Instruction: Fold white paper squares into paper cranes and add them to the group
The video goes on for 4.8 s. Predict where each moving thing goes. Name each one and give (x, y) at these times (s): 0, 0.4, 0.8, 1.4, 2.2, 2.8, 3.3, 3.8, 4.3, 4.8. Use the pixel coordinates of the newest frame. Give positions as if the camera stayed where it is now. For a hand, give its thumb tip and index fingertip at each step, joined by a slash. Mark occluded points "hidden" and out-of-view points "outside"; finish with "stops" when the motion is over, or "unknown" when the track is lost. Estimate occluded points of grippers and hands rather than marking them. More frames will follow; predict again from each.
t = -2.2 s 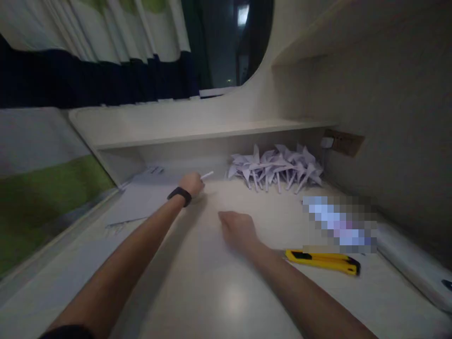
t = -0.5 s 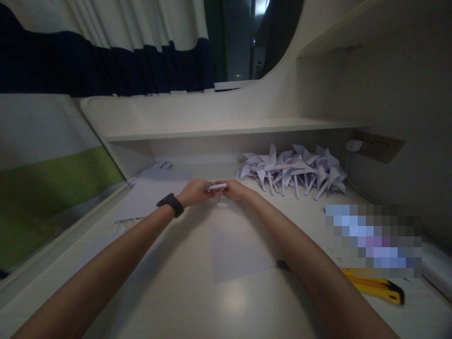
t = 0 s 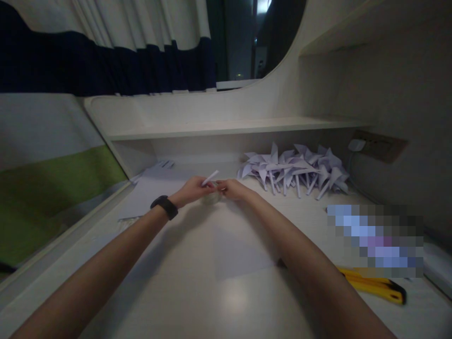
yellow utility knife: (363, 283) (363, 283) (363, 283) (363, 283) (363, 283) (333, 273) (258, 204) (238, 192) (237, 192) (234, 187)
right hand: (222, 195)/(213, 192) (215, 191)/(215, 190) (218, 193)/(218, 194) (217, 193)/(219, 195) (256, 218)/(256, 216) (344, 281)/(344, 278) (277, 211)/(262, 203) (248, 196)/(239, 190) (245, 195)/(239, 191) (240, 192)/(238, 189)

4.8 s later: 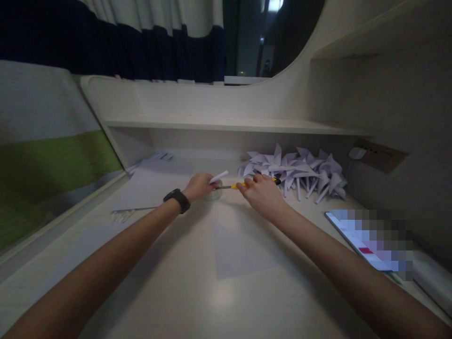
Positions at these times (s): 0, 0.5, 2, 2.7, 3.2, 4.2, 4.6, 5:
rolled white paper tube: (218, 177) (212, 175) (210, 194) (223, 213) (229, 220) (236, 222) (232, 225) (224, 226)
yellow utility knife: (242, 186) (243, 183) (266, 215) (275, 221) stops
left hand: (217, 185)/(215, 189) (215, 184)/(214, 188) (228, 206)/(226, 201) (237, 225)/(238, 222) (232, 223)/(235, 227) (234, 226)/(227, 240) (229, 224)/(220, 238) (224, 222)/(213, 233)
right hand: (245, 191)/(242, 188) (250, 188)/(244, 184) (264, 217)/(259, 215) (231, 223)/(236, 226) (240, 219)/(251, 194) (242, 217)/(256, 193) (243, 223)/(243, 202) (238, 230)/(230, 212)

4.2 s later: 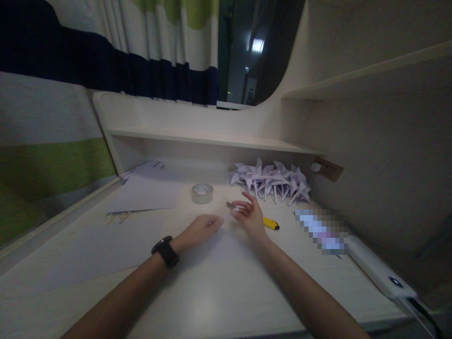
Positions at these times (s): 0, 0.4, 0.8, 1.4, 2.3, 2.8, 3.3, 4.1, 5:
rolled white paper tube: (226, 218) (222, 220) (215, 222) (214, 220) (215, 224) (215, 221) (215, 219) stops
left hand: (224, 220)/(218, 234) (220, 219)/(212, 232) (215, 218)/(206, 229) (213, 218)/(211, 226) (207, 232)/(207, 234) (207, 227)/(206, 232) (207, 226)/(207, 228) (207, 225)/(208, 227) (211, 222)/(209, 223)
right hand: (231, 213)/(242, 195) (231, 219)/(232, 201) (227, 225)/(220, 210) (225, 228)/(219, 213) (224, 231)/(217, 219) (227, 226)/(221, 217) (227, 223)/(221, 216) (229, 222)/(221, 215) (228, 219)/(222, 212)

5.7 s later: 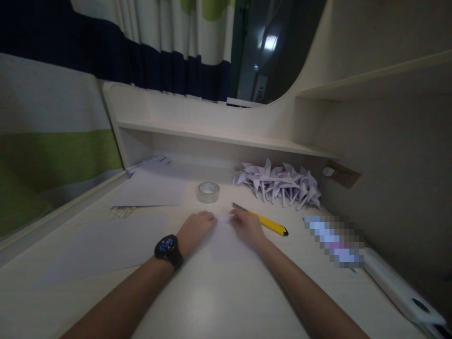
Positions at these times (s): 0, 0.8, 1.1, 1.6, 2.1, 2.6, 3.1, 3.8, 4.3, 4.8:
left hand: (214, 225)/(215, 224) (213, 222)/(213, 224) (213, 221)/(214, 220) (213, 217)/(214, 220) (212, 220)/(214, 219) (212, 220)/(216, 218) (211, 219)/(222, 211) (213, 220)/(220, 214) stops
right hand: (235, 222)/(230, 215) (236, 218)/(232, 212) (236, 216)/(232, 211) (235, 216)/(230, 209) (235, 215)/(229, 209) (230, 214)/(230, 208) (230, 212)/(233, 205) (230, 210)/(233, 206) (229, 218)/(229, 211) (229, 214)/(231, 211)

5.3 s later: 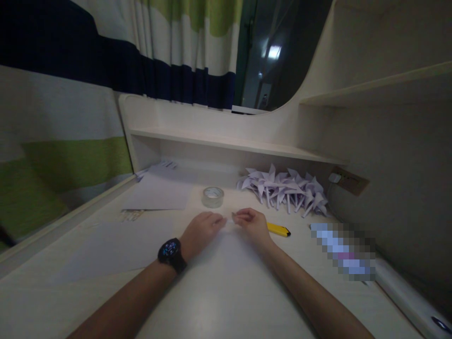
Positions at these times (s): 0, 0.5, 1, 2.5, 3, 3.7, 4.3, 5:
rolled white paper tube: (229, 222) (227, 223) (226, 224) (223, 215) (222, 217) (227, 208) stops
left hand: (222, 227)/(225, 223) (222, 223)/(222, 226) (223, 221)/(222, 229) (225, 217)/(226, 217) (227, 218)/(226, 217) (227, 222)/(227, 219) stops
right hand: (233, 219)/(237, 215) (233, 221)/(235, 216) (231, 222)/(232, 219) (231, 214)/(232, 214) (225, 218)/(225, 216) (225, 217)/(227, 218) (225, 216)/(228, 218) (227, 218)/(233, 220)

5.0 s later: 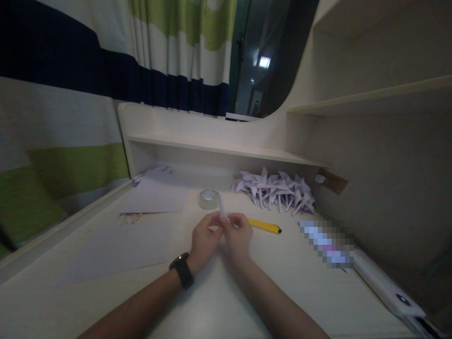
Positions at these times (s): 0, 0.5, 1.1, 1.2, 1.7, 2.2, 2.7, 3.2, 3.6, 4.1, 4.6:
rolled white paper tube: (222, 210) (222, 211) (228, 209) (228, 210) (228, 215) (229, 220) (232, 214) (229, 218) (227, 223) (228, 231) (228, 234)
left hand: (224, 224)/(223, 215) (225, 223)/(225, 212) (225, 222)/(223, 210) (225, 221)/(224, 216) (227, 220)/(229, 225) (229, 222)/(231, 231) (229, 220)/(230, 233) (226, 223)/(228, 226) (220, 224)/(223, 227) (224, 234)/(228, 236) (223, 240)/(226, 237)
right hand: (223, 217)/(229, 219) (224, 217)/(225, 215) (225, 217)/(227, 213) (225, 217)/(227, 213) (230, 216)/(226, 215) (231, 216)/(227, 218) (230, 217)/(229, 212) (235, 212)/(235, 208) (235, 223)/(236, 222) (233, 234)/(228, 233) (233, 240)/(232, 242)

